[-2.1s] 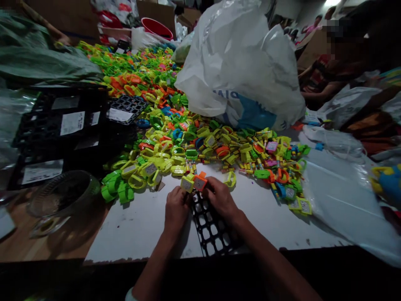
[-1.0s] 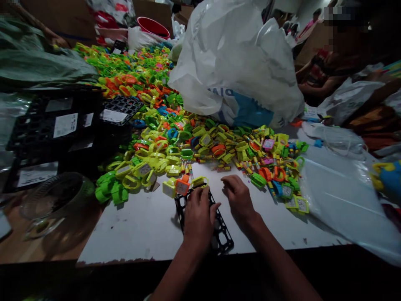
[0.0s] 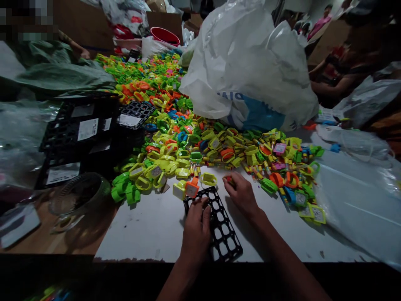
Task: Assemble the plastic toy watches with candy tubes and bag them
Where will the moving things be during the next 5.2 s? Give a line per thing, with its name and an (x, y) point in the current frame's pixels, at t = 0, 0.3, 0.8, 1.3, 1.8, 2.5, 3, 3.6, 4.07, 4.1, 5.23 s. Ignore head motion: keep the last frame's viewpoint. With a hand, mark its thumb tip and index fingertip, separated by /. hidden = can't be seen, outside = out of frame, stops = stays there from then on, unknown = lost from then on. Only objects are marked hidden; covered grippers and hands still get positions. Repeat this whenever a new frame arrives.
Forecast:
yellow toy watch: (209, 180) (209, 180) (221, 192) (218, 220) (216, 222) (217, 228) (215, 222) (211, 216) (223, 208) (226, 203) (207, 184)
small candy tube: (228, 179) (225, 180) (238, 198) (232, 218) (229, 218) hidden hidden hidden hidden hidden hidden
left hand: (209, 207)/(210, 199) (211, 208)/(213, 204) (205, 198)/(218, 203) (216, 213)/(218, 213) (215, 215)/(218, 216) (215, 213)/(217, 229) (222, 228)/(221, 213) (221, 221)/(213, 207) (206, 230)/(202, 211) (198, 223)/(195, 211) (193, 195)/(192, 196)
right hand: (225, 182)/(224, 185) (222, 181)/(219, 177) (231, 198)/(226, 194) (237, 224)/(231, 216) (235, 223)/(228, 217) (228, 229)/(228, 230) (230, 229)/(225, 225) (227, 223)/(219, 216) (230, 220)/(232, 221) (229, 217)/(231, 215) (205, 191)/(203, 188)

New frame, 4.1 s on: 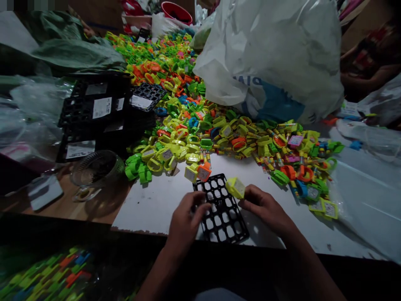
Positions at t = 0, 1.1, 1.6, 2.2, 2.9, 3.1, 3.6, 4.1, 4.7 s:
yellow toy watch: (235, 188) (215, 170) (214, 170) (208, 166) hidden hidden hidden hidden hidden
green toy watch: (280, 177) (280, 177) (280, 177) (250, 173) (240, 166) (226, 162) (217, 165) hidden hidden
left hand: (207, 205)/(204, 194) (201, 179)/(200, 181) (199, 182)/(198, 180) (195, 184)/(194, 179) (218, 163)/(220, 156) (218, 163)/(218, 156) (219, 167)/(223, 149) (223, 167)/(225, 154) (227, 161)/(225, 157)
right hand: (238, 201)/(239, 200) (214, 176)/(212, 173) (209, 180)/(210, 178) (249, 185)/(244, 181) (230, 176)/(228, 172) (216, 173)/(215, 174) (216, 172)/(213, 171) (249, 160)/(244, 149) (222, 168)/(221, 164)

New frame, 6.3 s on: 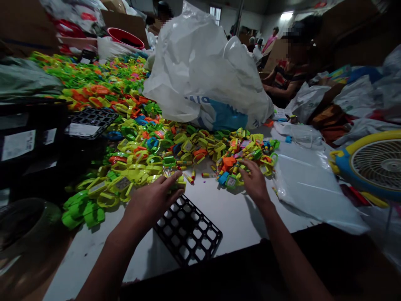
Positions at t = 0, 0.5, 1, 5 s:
black perforated tray: (187, 230) (187, 230) (187, 230) (177, 228)
yellow toy watch: (241, 170) (235, 173) (228, 176) hidden
left hand: (181, 189)/(181, 172) (175, 197)/(176, 175) (182, 183)/(180, 165) (151, 239)/(150, 217)

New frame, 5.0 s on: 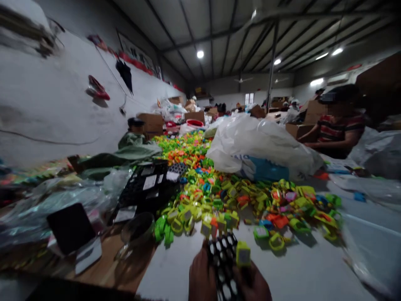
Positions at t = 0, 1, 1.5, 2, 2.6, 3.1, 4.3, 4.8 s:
black perforated tray: (226, 266) (241, 270) (240, 265) (239, 265) (238, 264) (240, 275) hidden hidden
yellow toy watch: hidden (216, 237) (212, 233) (211, 238) (211, 245) stops
yellow toy watch: (277, 242) (277, 242) (277, 242) (276, 239) (275, 234) (276, 245) hidden hidden
left hand: (207, 261)/(207, 240) (213, 276)/(210, 249) (212, 278)/(209, 247) (200, 239)/(197, 229) (221, 264)/(213, 246) (218, 271)/(214, 257) unknown

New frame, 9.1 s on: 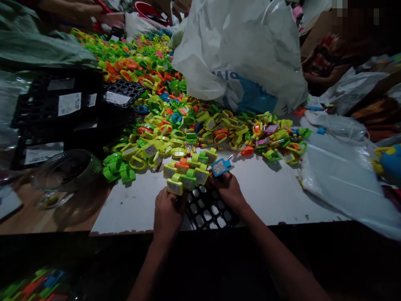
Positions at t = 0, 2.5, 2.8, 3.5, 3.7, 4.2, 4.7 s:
black perforated tray: (207, 207) (220, 199) stops
blue toy watch: (221, 167) hidden hidden hidden hidden hidden (207, 159)
orange toy watch: (247, 151) hidden (225, 166) (221, 169) (222, 170) (218, 163) (214, 155)
yellow toy watch: hidden hidden hidden hidden hidden (280, 133) (273, 145)
left hand: (186, 193)/(183, 196) (222, 165)/(225, 153) (221, 165)/(225, 151) (218, 166)/(227, 156) (221, 168)/(229, 162) (211, 154)/(215, 144) (164, 196)/(141, 173)

